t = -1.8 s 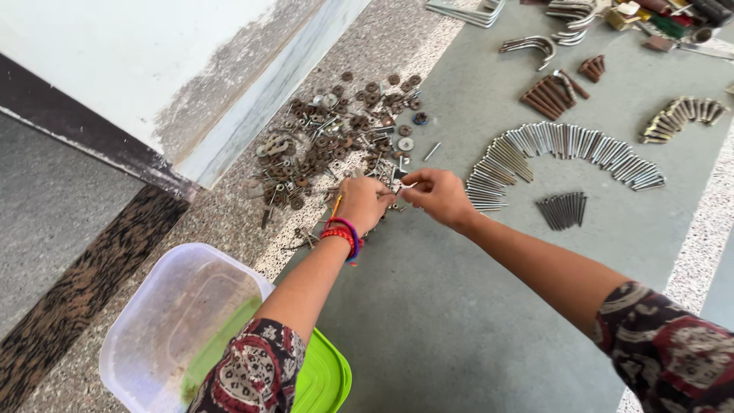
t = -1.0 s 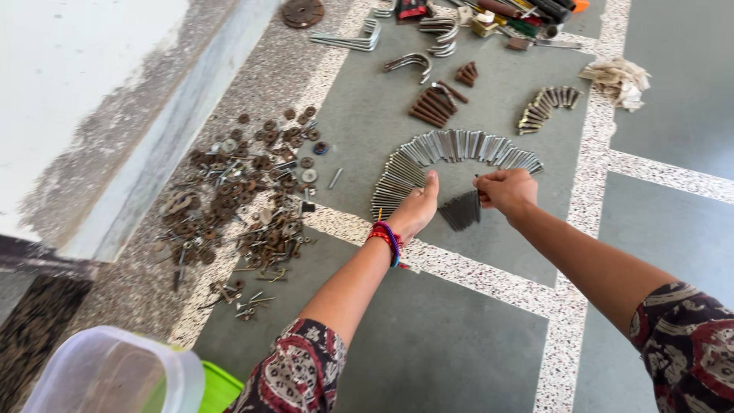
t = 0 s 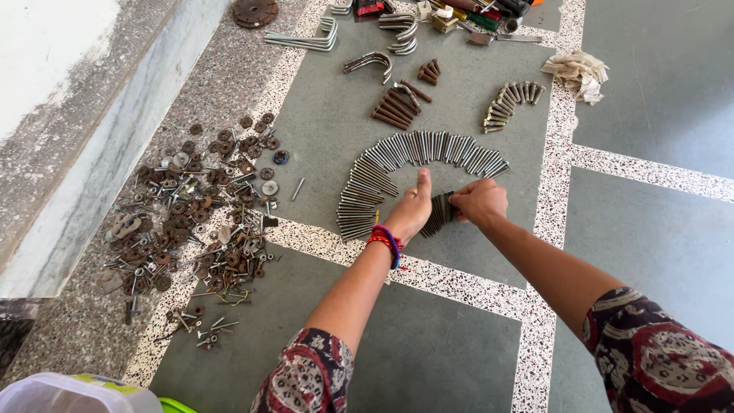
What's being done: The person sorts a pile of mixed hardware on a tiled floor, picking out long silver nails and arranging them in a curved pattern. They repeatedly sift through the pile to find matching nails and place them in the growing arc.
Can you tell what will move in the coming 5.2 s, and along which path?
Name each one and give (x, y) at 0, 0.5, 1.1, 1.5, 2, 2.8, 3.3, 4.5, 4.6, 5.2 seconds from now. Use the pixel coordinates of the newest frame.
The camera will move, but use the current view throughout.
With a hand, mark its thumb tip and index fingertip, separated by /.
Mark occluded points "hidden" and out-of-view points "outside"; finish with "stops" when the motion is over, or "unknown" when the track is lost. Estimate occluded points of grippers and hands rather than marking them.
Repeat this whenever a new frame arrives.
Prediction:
dark long nail: hidden hidden hidden hidden hidden (281, 244) (291, 246) (465, 190) (458, 197) (452, 201)
left hand: (424, 170)/(427, 202) (419, 170)/(424, 208) (365, 191)/(369, 191) (255, 230)/(267, 222) (240, 275)/(247, 264) (257, 259)/(253, 255) (208, 236)/(202, 227) (413, 185)/(416, 208) (421, 177)/(424, 201) (412, 170)/(427, 191)
right hand: (453, 199)/(457, 200) (453, 201)/(453, 198) (399, 194)/(396, 188) (302, 249)/(296, 244) (267, 288)/(269, 281) (284, 242)/(290, 242) (296, 246)/(295, 248) (461, 188)/(468, 185) (455, 197)/(462, 196) (455, 194)/(459, 198)

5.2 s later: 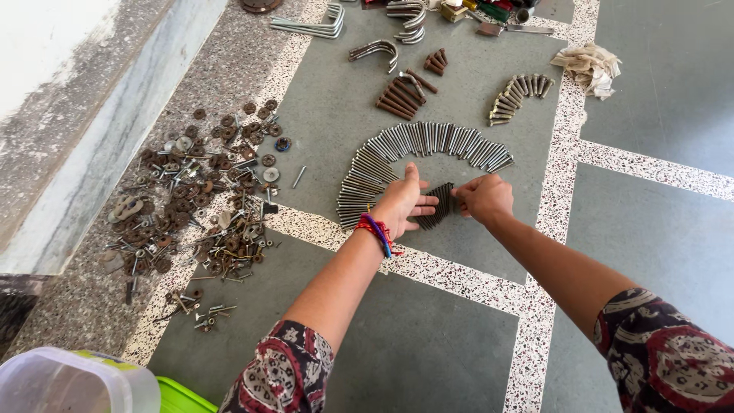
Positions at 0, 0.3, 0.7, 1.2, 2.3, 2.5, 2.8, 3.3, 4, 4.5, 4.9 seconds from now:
dark long nail: hidden hidden hidden hidden hidden hidden hidden hidden hidden (267, 206) (308, 174)
left hand: (410, 165)/(426, 187) (379, 163)/(397, 181) (307, 195)/(316, 195) (227, 236)/(234, 233) (216, 297)/(207, 263) (193, 282)/(200, 260) (220, 275)/(213, 236) (224, 249)/(229, 232) (228, 246)/(235, 240) (266, 222)/(262, 218) (313, 191)/(306, 190)
right hand: (455, 190)/(460, 195) (412, 174)/(416, 174) (321, 225)/(322, 214) (291, 265)/(277, 236) (266, 280)/(237, 250) (252, 314)/(217, 306) (255, 301)/(222, 269) (266, 251)/(252, 243) (255, 262)/(254, 247) (270, 199)/(270, 198) (311, 171)/(311, 171)

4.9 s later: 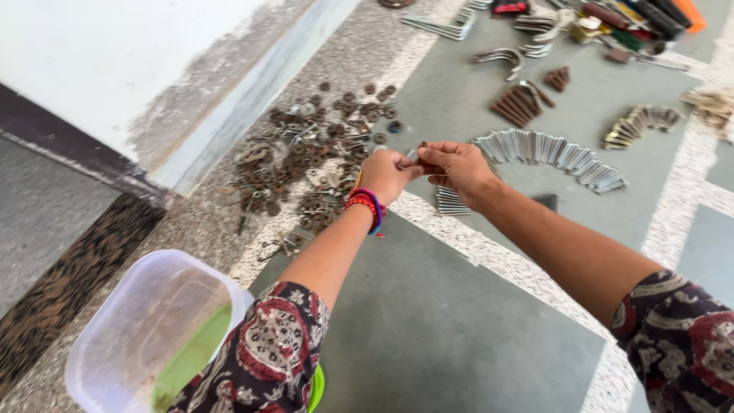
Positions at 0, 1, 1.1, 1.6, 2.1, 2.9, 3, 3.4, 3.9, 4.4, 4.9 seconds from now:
dark long nail: (417, 155) (557, 211) (550, 209) (554, 203) (559, 202) (567, 199) stops
left hand: (421, 171)/(411, 169) (539, 168)/(532, 191) (542, 173)/(532, 194) (528, 181)/(528, 201) (502, 153)/(490, 177) (336, 181)/(326, 181) (317, 190)/(307, 182) (321, 175)/(308, 160) (352, 156)/(342, 132) (348, 155)/(324, 145) (336, 168)/(335, 162)
right hand: (426, 152)/(423, 152) (555, 204)/(560, 206) (552, 204)/(556, 206) (552, 198)/(559, 198) (536, 171)/(545, 168) (375, 209)/(376, 196) (361, 212)/(361, 187) (344, 205)/(359, 167) (372, 161)/(373, 155) (368, 166)/(366, 157) (364, 161)/(366, 157)

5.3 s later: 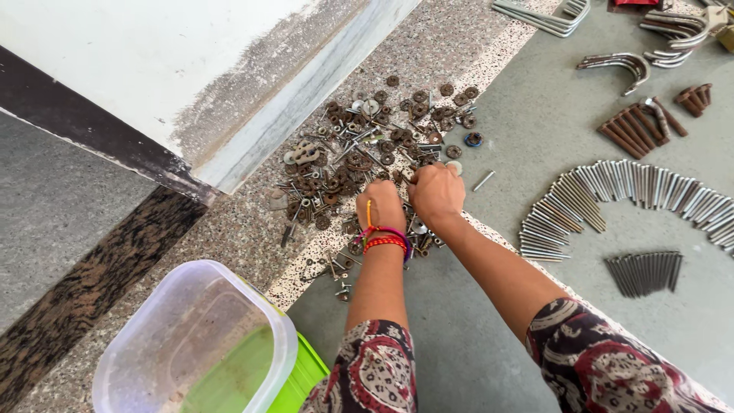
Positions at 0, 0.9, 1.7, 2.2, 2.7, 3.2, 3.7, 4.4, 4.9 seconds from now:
dark long nail: hidden (414, 186) (605, 193) (670, 266) (657, 274) (670, 278) (684, 281) stops
left hand: (391, 196)/(391, 195) (413, 174)/(405, 172) (590, 213)/(577, 205) (630, 265)/(628, 251) (643, 262)/(632, 252) (601, 254)/(596, 247) (506, 224)/(489, 210) (417, 199)/(424, 194) (396, 196)/(395, 197)
right hand: (412, 187)/(416, 182) (418, 191)/(424, 188) (618, 199)/(610, 196) (672, 270)/(678, 268) (666, 278)/(673, 277) (679, 263)/(681, 246) (531, 241)/(549, 208) (449, 248)/(448, 225) (452, 233)/(449, 232)

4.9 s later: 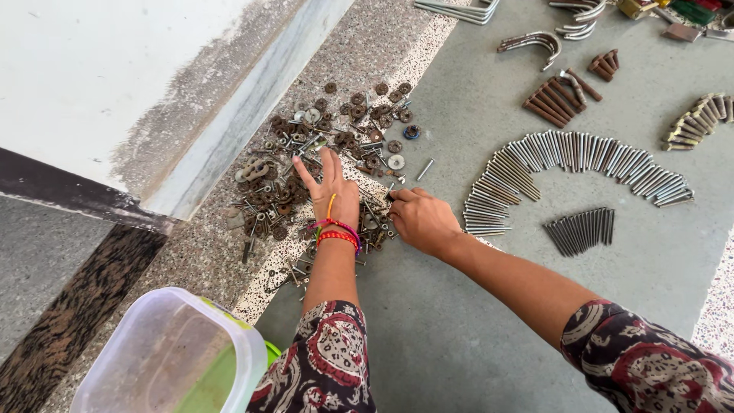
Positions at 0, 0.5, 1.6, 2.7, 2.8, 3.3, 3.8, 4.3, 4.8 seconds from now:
dark long nail: hidden hidden (406, 223) (588, 228) (623, 244) (630, 232) (619, 234) (617, 228) (669, 252)
left hand: (340, 191)/(341, 193) (344, 192)/(346, 192) (392, 193)/(375, 165) (524, 213)/(531, 200) (548, 219)/(552, 207) (586, 222)/(590, 207) (572, 221)/(576, 204) (564, 222)/(567, 212) (520, 214)/(522, 199)
right hand: (396, 217)/(394, 217) (399, 220)/(395, 217) (402, 219)/(415, 217) (569, 202)/(567, 194) (602, 210)/(602, 202) (616, 213)/(616, 208) (607, 220)/(614, 215) (612, 212)/(609, 204) (555, 222)/(550, 200)

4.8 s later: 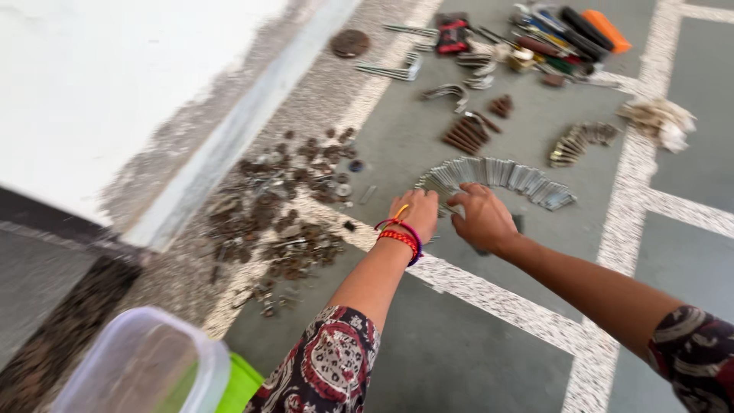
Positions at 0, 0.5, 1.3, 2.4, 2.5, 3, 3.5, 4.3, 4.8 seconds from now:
dark long nail: hidden hidden hidden hidden hidden hidden hidden (307, 191) (379, 180)
left hand: (428, 214)/(430, 203) (313, 249)/(297, 234) (306, 249)/(280, 222) (295, 237)/(282, 227) (285, 233)/(279, 224) (264, 224)/(256, 211) (263, 215)/(243, 193) (297, 185)/(293, 180) (382, 179)/(378, 183)
right hand: (454, 218)/(450, 201) (355, 262)/(343, 233) (314, 277)/(292, 236) (308, 230)/(309, 231) (298, 216)/(293, 215) (282, 212)/(289, 202) (282, 209)/(289, 202) (318, 189)/(317, 186) (391, 181)/(384, 182)

